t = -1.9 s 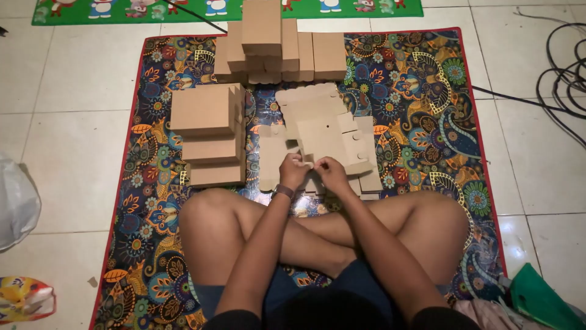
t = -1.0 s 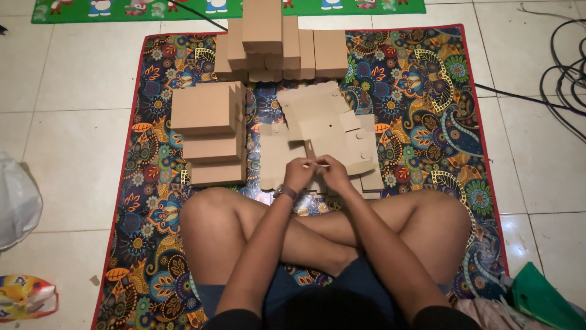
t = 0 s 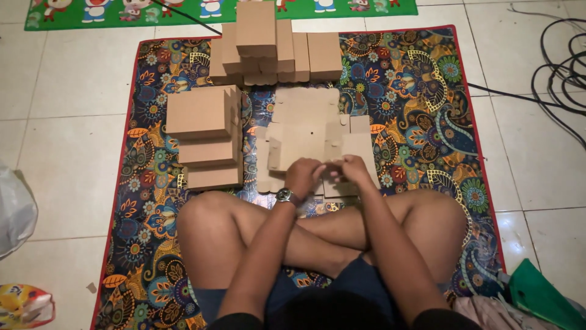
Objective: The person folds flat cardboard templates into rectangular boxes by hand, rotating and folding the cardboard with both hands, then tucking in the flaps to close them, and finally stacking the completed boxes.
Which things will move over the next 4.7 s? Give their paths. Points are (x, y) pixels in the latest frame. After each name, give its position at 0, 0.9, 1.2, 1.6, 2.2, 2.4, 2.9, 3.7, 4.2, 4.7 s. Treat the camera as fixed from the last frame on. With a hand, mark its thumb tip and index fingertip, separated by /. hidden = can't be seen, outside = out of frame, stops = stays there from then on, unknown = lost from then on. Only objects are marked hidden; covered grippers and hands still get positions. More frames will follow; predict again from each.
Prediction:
brown cardboard box folded from a template: (307, 135) (304, 133) (305, 133) (303, 133) (304, 134) (310, 131) (315, 143) (334, 138) (328, 142) (326, 147)
left hand: (325, 167)/(320, 169) (316, 166)/(319, 160) (315, 165)/(317, 158) (314, 165)/(319, 159) (314, 166)/(322, 158) (304, 159)/(303, 147) (309, 160)/(293, 131) (311, 154)/(310, 156) (306, 155)/(306, 157) (305, 160)/(305, 161)
right hand: (335, 162)/(336, 166) (322, 164)/(324, 165) (323, 162)/(324, 165) (324, 160)/(325, 164) (318, 157)/(325, 157) (322, 157)/(335, 151) (334, 154)/(349, 141) (332, 142)/(331, 139) (313, 158)/(312, 157) (315, 159)/(317, 153)

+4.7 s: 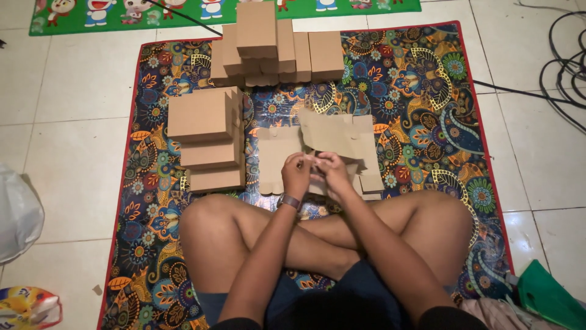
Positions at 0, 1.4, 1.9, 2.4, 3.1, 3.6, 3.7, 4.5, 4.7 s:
brown cardboard box folded from a template: (330, 148) (304, 138) (308, 149) (299, 143) (300, 143) (309, 149) (311, 153) (328, 156) (336, 158)
left hand: (309, 161)/(309, 163) (289, 142)/(276, 145) (301, 144)/(300, 134) (310, 153)/(307, 138) (319, 160)/(314, 148) (323, 169)/(324, 152) (324, 168)/(322, 148) (309, 152)/(307, 140) (329, 160)/(334, 153)
right hand: (319, 161)/(320, 154) (328, 159)/(351, 138) (326, 166)/(329, 155) (329, 160)/(327, 158) (328, 158)/(327, 160) (325, 157)/(334, 154) (323, 156)/(331, 154) (328, 154)/(336, 148) (338, 151)/(340, 159)

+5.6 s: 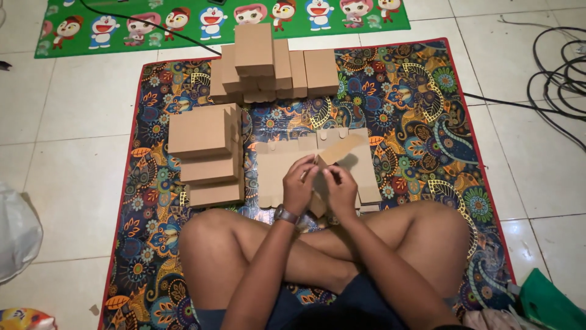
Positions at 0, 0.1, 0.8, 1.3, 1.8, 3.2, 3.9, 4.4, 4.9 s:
brown cardboard box folded from a template: (331, 170) (332, 169) (331, 171) (331, 171) (331, 171) (316, 172) (300, 170) stops
left hand: (317, 167)/(316, 167) (318, 167)/(316, 167) (315, 167)/(314, 167) (314, 166)/(312, 167) (317, 167)/(315, 167) (291, 156)/(284, 152) (311, 169)/(305, 171) (305, 170)/(303, 166) (315, 175)/(311, 165)
right hand: (326, 171)/(327, 169) (323, 172)/(325, 171) (322, 174)/(323, 174) (323, 172)/(323, 173) (321, 173)/(323, 172) (351, 157)/(381, 145) (321, 174)/(320, 172) (326, 169)/(327, 167) (320, 172)/(319, 166)

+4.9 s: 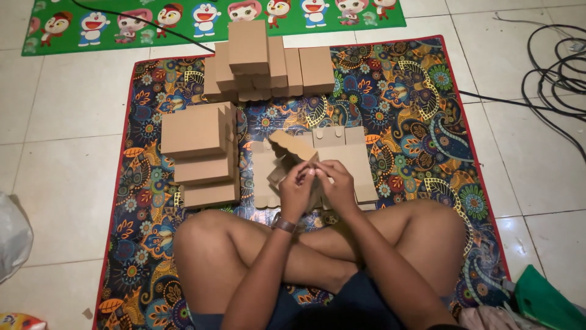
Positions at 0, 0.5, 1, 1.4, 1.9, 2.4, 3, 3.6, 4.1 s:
brown cardboard box folded from a template: (297, 165) (297, 167) (308, 165) (309, 166) (308, 165) (311, 168) (361, 51) (360, 61) (357, 60)
left hand: (312, 173)/(308, 163) (317, 175)/(312, 170) (282, 160)/(278, 143) (283, 169)/(287, 160) (288, 171)/(289, 170) (296, 169)/(291, 150) (318, 142)/(307, 119) (308, 141)/(305, 129) (307, 142)/(304, 131)
right hand: (317, 170)/(316, 164) (312, 181)/(323, 168) (335, 163)/(333, 139) (339, 169)/(328, 153) (339, 172)/(330, 170) (335, 166)/(317, 159) (370, 82)/(370, 59) (360, 84)/(366, 64) (359, 85)/(363, 63)

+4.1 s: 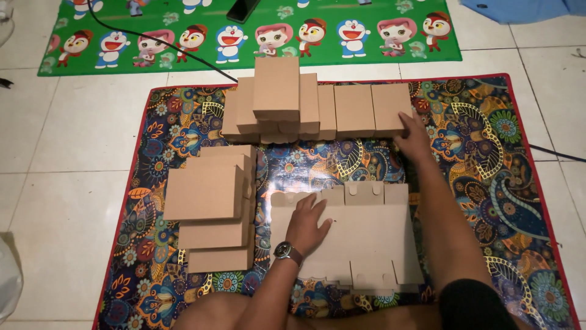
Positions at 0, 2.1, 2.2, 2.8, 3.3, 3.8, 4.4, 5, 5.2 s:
brown cardboard box folded from a template: (392, 109) (403, 104) stops
flat cardboard box template: (342, 235) (342, 235) (342, 235) (342, 235) (362, 250) (366, 255) (370, 257) (371, 259) (371, 253)
pile of flat cardboard templates: (344, 244) (344, 244) (344, 244) (344, 244) (364, 255) (361, 249) (365, 252) stops
left hand: (329, 220)/(325, 201) outside/(223, 318) outside/(224, 321) outside outside (251, 306)/(247, 293) (333, 274)/(329, 254) (331, 261)/(324, 263) (335, 267)/(329, 269)

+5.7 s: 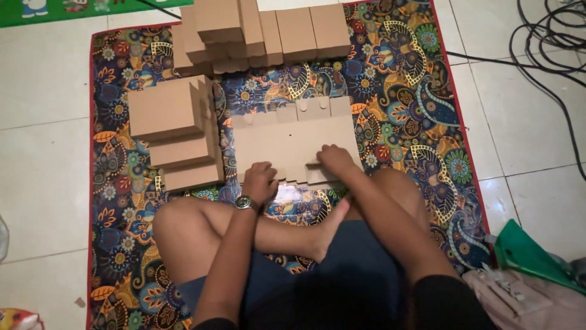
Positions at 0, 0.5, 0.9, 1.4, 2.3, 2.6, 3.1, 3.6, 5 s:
flat cardboard box template: (294, 144) (288, 132) (302, 116) (294, 139) (284, 139) (281, 135) (280, 136) (286, 140) (281, 136)
left hand: (276, 182)/(276, 173) (302, 194)/(303, 183) (292, 195)/(287, 178) (269, 172)/(270, 169) (282, 178)/(285, 165) (302, 183)/(296, 162) (303, 183)/(297, 162) (304, 186)/(298, 165) (272, 174)/(276, 157)
right hand: (323, 162)/(322, 161) (331, 145)/(324, 140) (353, 127)/(355, 121) (301, 168)/(302, 157) (304, 176)/(301, 169) (305, 171)/(302, 167) (314, 155)/(308, 140) (317, 195)/(319, 188) (283, 188)/(279, 165)

